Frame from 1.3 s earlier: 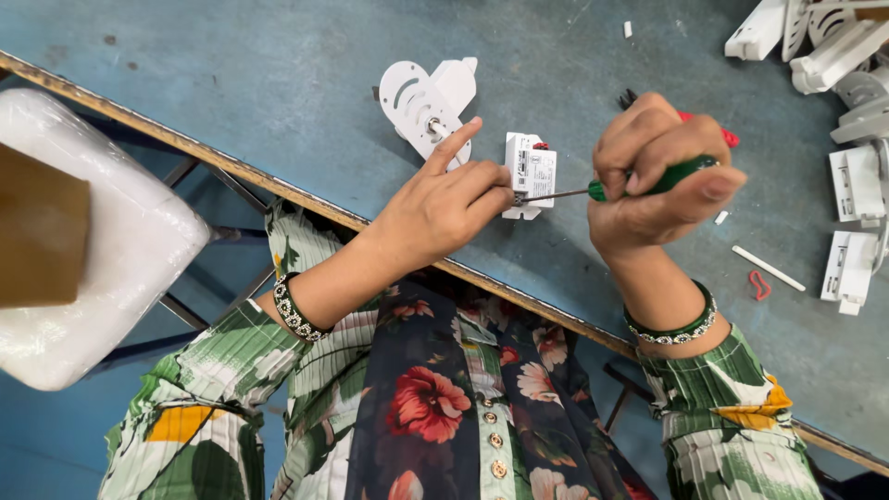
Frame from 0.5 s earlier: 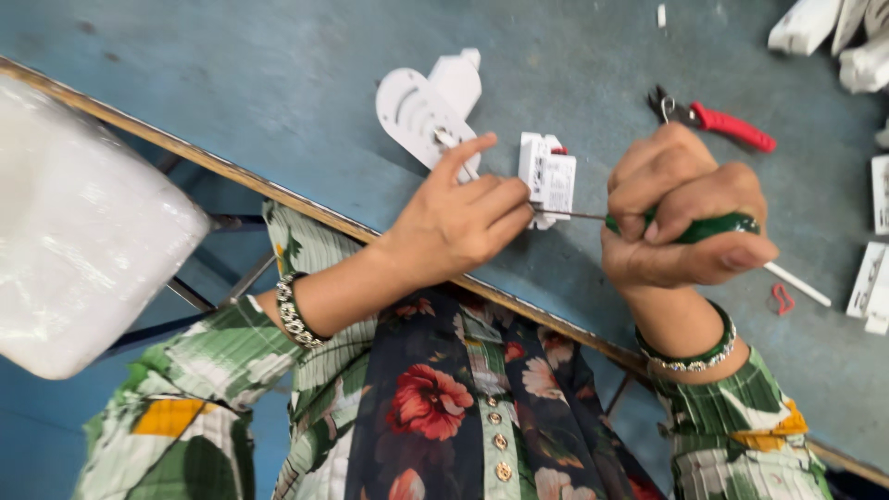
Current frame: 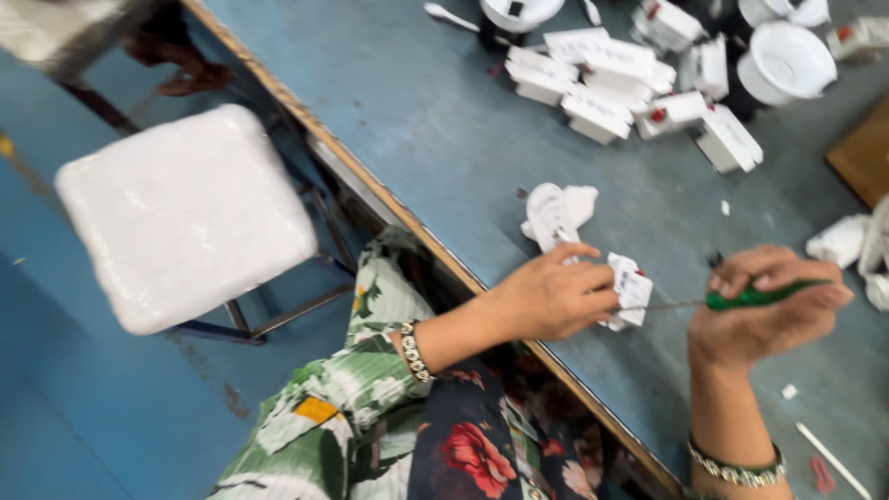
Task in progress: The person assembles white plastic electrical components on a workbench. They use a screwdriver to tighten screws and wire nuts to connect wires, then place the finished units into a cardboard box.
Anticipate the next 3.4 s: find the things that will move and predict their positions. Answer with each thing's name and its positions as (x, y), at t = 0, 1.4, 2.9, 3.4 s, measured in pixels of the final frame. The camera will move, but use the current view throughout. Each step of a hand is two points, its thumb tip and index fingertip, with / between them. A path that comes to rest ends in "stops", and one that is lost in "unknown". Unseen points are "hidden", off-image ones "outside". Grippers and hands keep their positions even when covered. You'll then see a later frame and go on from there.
green-handled screwdriver: (743, 296) (757, 298) outside hidden
white slotted plate fixture with cable: (558, 215) (558, 215) outside hidden
white LED driver box: (628, 290) (654, 295) outside hidden
left hand: (607, 320)/(614, 302) (608, 281)/(611, 278) (620, 279)/(629, 272) (631, 281)/(637, 272)
right hand: (844, 313)/(768, 290) (685, 288)/(725, 255) outside outside

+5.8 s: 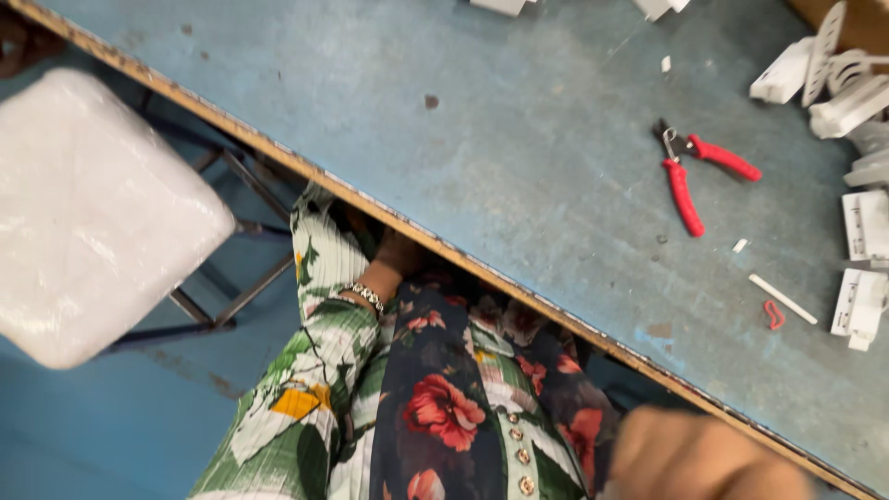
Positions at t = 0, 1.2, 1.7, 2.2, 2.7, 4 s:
green-handled screwdriver: hidden (734, 314) (686, 299) (683, 302) (680, 300) outside
white LED driver box: outside outside outside outside outside (723, 48)
white LED driver box: outside outside outside outside (687, 14) (650, 53)
left hand: (440, 245)/(438, 211) (698, 108)/(712, 85) outside outside outside (540, 179)/(553, 166)
right hand: outside (705, 284)/(719, 298) (654, 282)/(678, 296) (653, 281)/(679, 297) (653, 277)/(673, 294) outside

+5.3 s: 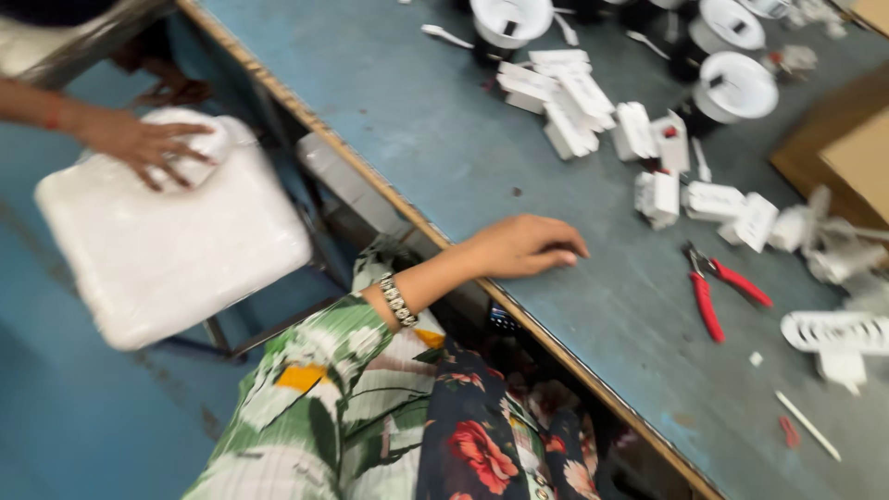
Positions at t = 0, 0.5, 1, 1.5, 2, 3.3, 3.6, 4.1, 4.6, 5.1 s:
green-handled screwdriver: hidden (645, 123) outside outside outside outside outside (727, 256) (601, 127) (635, 191)
white slotted plate fixture with cable: hidden (564, 152) (504, 126) (424, 102) stops
white slotted plate fixture with cable: hidden (588, 177) (501, 118) stops
bunch of white slotted plate fixtures: hidden hidden hidden (853, 406) outside outside outside (651, 275) (539, 136) (552, 122)
white slotted plate fixture with cable: hidden hidden hidden hidden hidden hidden hidden hidden (561, 200) (576, 221)
left hand: (575, 263)/(583, 254) (559, 179)/(538, 123) (560, 178)/(507, 133) (529, 159)/(495, 110) (539, 162)/(508, 125) (502, 161)/(480, 137) (528, 187)/(506, 144) (512, 192)/(453, 112) (503, 198)/(446, 119) (493, 181)/(414, 114)
right hand: (849, 254)/(849, 251) (619, 120)/(622, 131) outside outside outside outside outside (679, 246)/(667, 243) (571, 117)/(558, 121) (601, 178)/(626, 136)

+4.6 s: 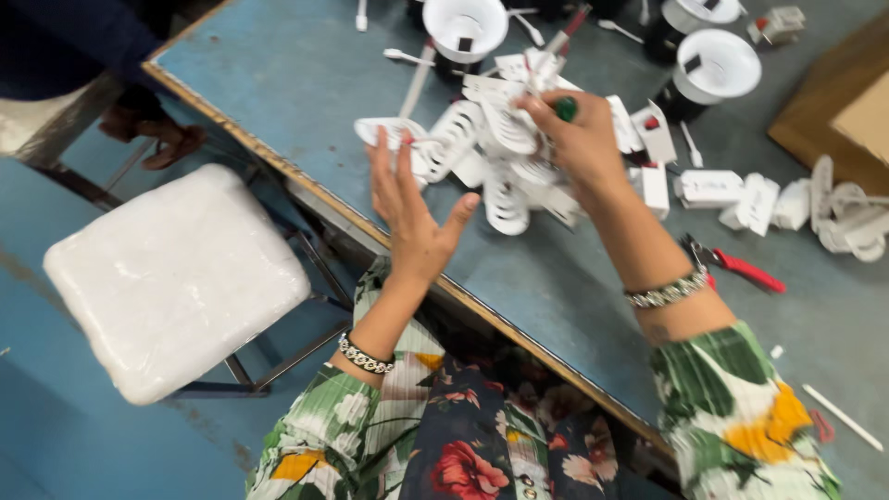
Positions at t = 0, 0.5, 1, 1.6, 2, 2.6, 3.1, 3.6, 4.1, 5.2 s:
green-handled screwdriver: (564, 108) (611, 166) (736, 201) (805, 323) (818, 331) (796, 318) (685, 316) (685, 316) (700, 323) (777, 240)
white slotted plate fixture with cable: (506, 199) (506, 199) (506, 199) (519, 167) (511, 170) (497, 169) stops
bunch of white slotted plate fixtures: (514, 128) (526, 112) stops
white slotted plate fixture with cable: (545, 187) (563, 206) (569, 188) stops
left hand: (477, 200)/(405, 136) (460, 186)/(371, 138) (439, 184)/(399, 152) (521, 139)/(522, 119) (529, 147)/(507, 141) (533, 161)/(504, 129) (504, 366)/(509, 345) (514, 323)/(519, 291) (494, 313)/(496, 282) (498, 315)/(500, 288)
right hand: (530, 106)/(520, 112) (573, 160)/(589, 112) (690, 185)/(708, 153) (759, 292)/(770, 291) (766, 295)/(775, 296) (751, 285)/(761, 284) (644, 317)/(668, 316) (642, 310)/(671, 313) (658, 318)/(685, 321) (741, 229)/(786, 210)

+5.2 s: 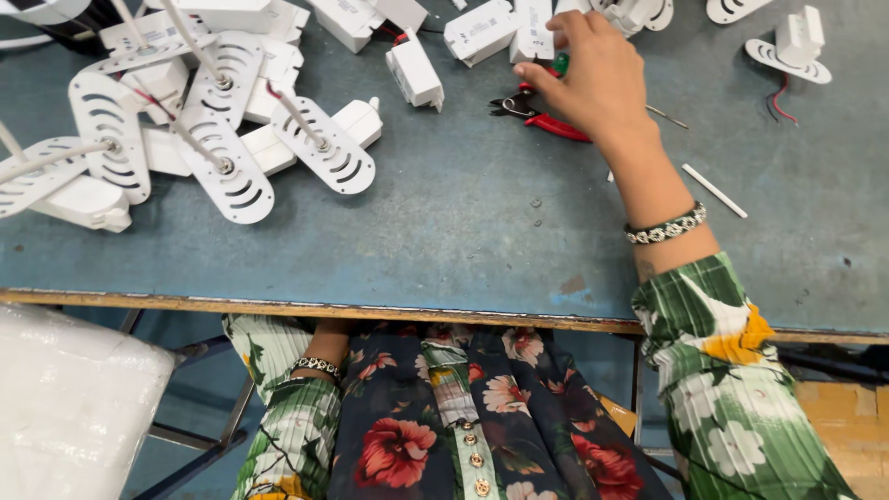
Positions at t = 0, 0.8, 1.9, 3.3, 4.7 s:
green-handled screwdriver: (563, 67) (546, 112) (544, 182) (544, 177) (516, 112)
white LED driver box: (533, 31) (518, 158) (508, 196) (497, 202) (497, 202)
left hand: (387, 268)/(375, 241) (385, 284)/(373, 259) (391, 291)/(379, 269) (368, 270)/(358, 251) (366, 272)/(363, 257)
right hand: (527, 73)/(555, 28) (511, 111)/(533, 129) (527, 201)/(492, 184) (495, 212)/(494, 154) (470, 175)/(469, 113)

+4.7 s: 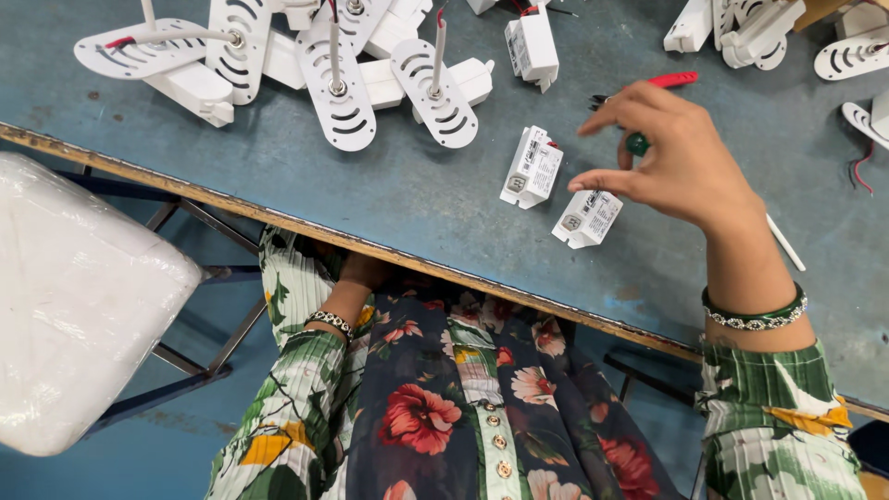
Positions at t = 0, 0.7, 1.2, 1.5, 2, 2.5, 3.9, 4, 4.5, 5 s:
green-handled screwdriver: (638, 143) (596, 196) (647, 189) (636, 201) (619, 200) (610, 201) (605, 159) (602, 161) (586, 179) (623, 215)
white LED driver box: (532, 167) (543, 209) stops
white slotted plate fixture with cable: (435, 92) (435, 92) (444, 111) (444, 100) (449, 97) (443, 99) (454, 115) (455, 113) (440, 105) (436, 118)
left hand: (400, 254)/(399, 238) (417, 360)/(457, 364) (447, 70)/(442, 19) (542, 154)/(559, 138) (547, 166)/(558, 150) (546, 162)/(537, 152) (527, 150)/(521, 143) (528, 152)/(519, 144) (522, 156)/(511, 154) (519, 190)/(510, 186)
right hand: (572, 190)/(588, 132) (546, 228)/(561, 165) (589, 167)/(609, 142) (581, 175)/(597, 157) (563, 177)/(577, 164) (561, 171)/(575, 176) (553, 154)/(564, 158) (551, 156)/(559, 159) (563, 170)/(580, 177) (561, 211)/(574, 190)

